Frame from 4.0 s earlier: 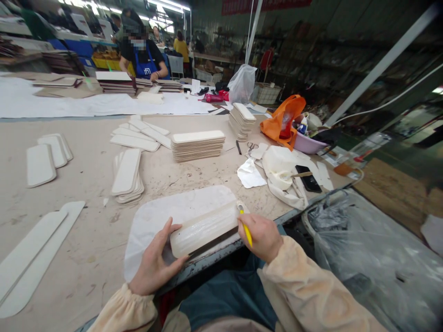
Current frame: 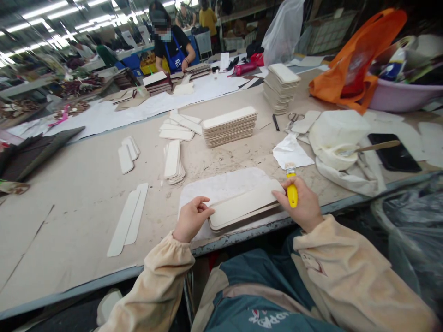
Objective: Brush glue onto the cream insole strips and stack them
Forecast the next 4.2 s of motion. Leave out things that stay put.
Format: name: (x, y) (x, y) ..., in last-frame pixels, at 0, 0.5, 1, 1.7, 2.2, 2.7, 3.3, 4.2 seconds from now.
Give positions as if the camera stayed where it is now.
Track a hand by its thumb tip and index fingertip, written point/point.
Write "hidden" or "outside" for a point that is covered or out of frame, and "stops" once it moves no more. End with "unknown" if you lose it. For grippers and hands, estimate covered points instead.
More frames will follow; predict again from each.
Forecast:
yellow-handled glue brush: (292, 187) (288, 191) (256, 204) (291, 193) (314, 177) (280, 158) (304, 154) (298, 154)
cream insole strip: (246, 204) (244, 205) (242, 208) (242, 206) (247, 197) (248, 192) (267, 195) (272, 196)
beige rounded backing board: (246, 207) (246, 207) (246, 207) (246, 207) (249, 199) (252, 192) (272, 195) (275, 195)
left hand: (214, 210)/(210, 203) (214, 210)/(211, 203) (215, 209)/(212, 206) (215, 208)/(214, 205) (230, 198)/(229, 183) (254, 185)/(249, 182) (270, 188)/(262, 187) (275, 189)/(267, 188)
right hand: (275, 192)/(284, 187) (277, 194)/(280, 189) (247, 218)/(250, 211) (279, 195)/(283, 193) (287, 179)/(303, 173) (255, 166)/(272, 156) (282, 152)/(295, 151) (280, 152)/(292, 151)

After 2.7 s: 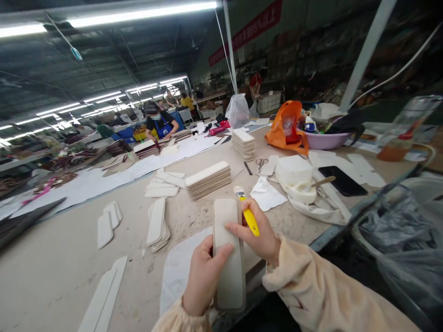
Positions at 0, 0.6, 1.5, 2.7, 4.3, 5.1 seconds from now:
yellow-handled glue brush: (248, 213) (266, 205) (262, 205) (263, 205) (265, 198) (268, 194)
cream insole strip: (228, 253) (246, 252) (251, 252) (254, 254) (256, 244) (257, 249)
beige rounded backing board: (229, 255) (249, 252) (253, 252) (255, 254) (256, 245) (258, 250)
left hand: (231, 244)/(230, 239) (249, 242)/(244, 240) (254, 241)/(250, 240) (254, 242)/(251, 237) (271, 283)/(275, 282) (270, 285)/(270, 282)
right hand: (229, 224)/(242, 212) (248, 206)/(259, 202) (247, 206)/(258, 203) (247, 210)/(258, 203) (250, 202)/(261, 196) (252, 200)/(264, 194)

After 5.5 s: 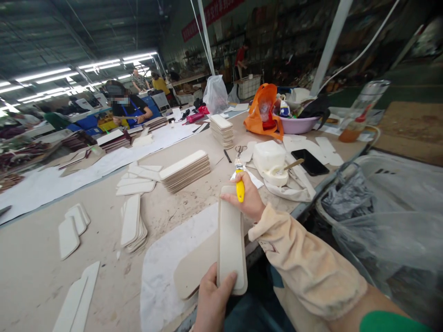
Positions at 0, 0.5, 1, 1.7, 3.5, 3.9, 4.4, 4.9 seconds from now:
yellow-handled glue brush: (239, 184) (246, 183) (248, 183) (242, 188) (215, 149) (256, 193) (222, 249) (200, 258)
cream insole strip: (231, 240) (226, 234) (226, 226) (206, 234) (181, 165) stops
beige rounded backing board: (232, 241) (226, 235) (227, 227) (207, 236) (183, 167) hidden hidden hidden
left hand: (238, 270)/(235, 264) (221, 269)/(220, 257) (210, 264)/(212, 253) (182, 259)/(187, 258) (152, 176)/(152, 180) (182, 290)/(171, 259) (191, 296)/(175, 265) (193, 294)/(166, 265)
right hand: (222, 196)/(236, 183) (229, 186)/(242, 181) (234, 181)/(244, 182) (229, 187)/(238, 187) (205, 150)/(210, 148) (249, 193)/(244, 190) (216, 243)/(216, 248) (192, 255)/(198, 262)

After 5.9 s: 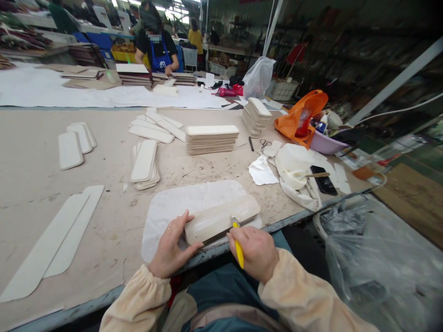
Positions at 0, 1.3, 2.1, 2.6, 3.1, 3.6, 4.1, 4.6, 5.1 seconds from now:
yellow-handled glue brush: (237, 243) (242, 208) (216, 250) (250, 237) (256, 221) (250, 229) (234, 223) (230, 228) (271, 215)
right hand: (231, 236)/(234, 242) (236, 201)/(237, 213) (208, 248)/(207, 247) (242, 234)/(241, 233) (253, 217)/(250, 217) (244, 227)/(240, 223) (225, 218)/(224, 225) (222, 224)/(220, 230) (262, 210)/(259, 213)

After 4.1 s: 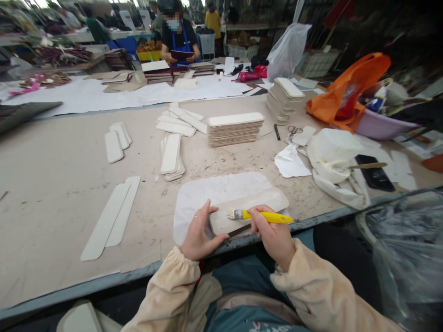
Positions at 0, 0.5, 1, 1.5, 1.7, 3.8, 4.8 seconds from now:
yellow-handled glue brush: (260, 216) (255, 221) (303, 210) (239, 253) (269, 231) (332, 205) (298, 192)
cream insole strip: (105, 221) (105, 221) (105, 221) (105, 221) (105, 221) (124, 225) (260, 208)
left hand: (225, 237)/(209, 202) (225, 236)/(210, 202) (224, 234)/(212, 203) (222, 232)/(213, 204) (223, 233)/(213, 203) (113, 221)/(108, 213) (226, 215)/(220, 204)
right hand: (250, 211)/(249, 217) (248, 216)/(245, 223) (292, 205)/(288, 208) (232, 249)/(230, 245) (262, 228)/(255, 222) (321, 199)/(314, 192) (281, 196)/(290, 192)

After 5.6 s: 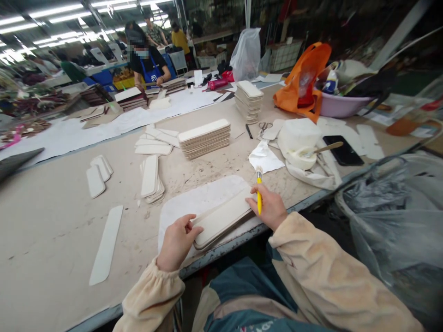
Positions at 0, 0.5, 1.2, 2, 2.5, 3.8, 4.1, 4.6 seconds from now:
yellow-handled glue brush: (259, 192) (258, 191) (258, 198) (280, 171) (270, 150) (274, 151) (279, 147) (277, 151)
cream insole strip: (223, 218) (224, 218) (223, 217) (226, 205) (224, 182) (225, 183) (234, 187) (239, 193)
beige rounded backing board: (224, 220) (224, 220) (224, 220) (225, 208) (224, 185) (224, 186) (232, 191) (237, 196)
left hand: (200, 226)/(197, 218) (200, 226)/(197, 222) (200, 225)/(198, 222) (192, 218)/(190, 218) (193, 201)/(193, 206) (202, 207)/(201, 202) (218, 212)/(218, 203) (222, 204)/(229, 206)
right hand: (249, 199)/(251, 194) (251, 198)/(251, 193) (247, 203)/(248, 196) (258, 175)/(270, 172) (252, 154)/(263, 150) (257, 154)/(266, 152) stops

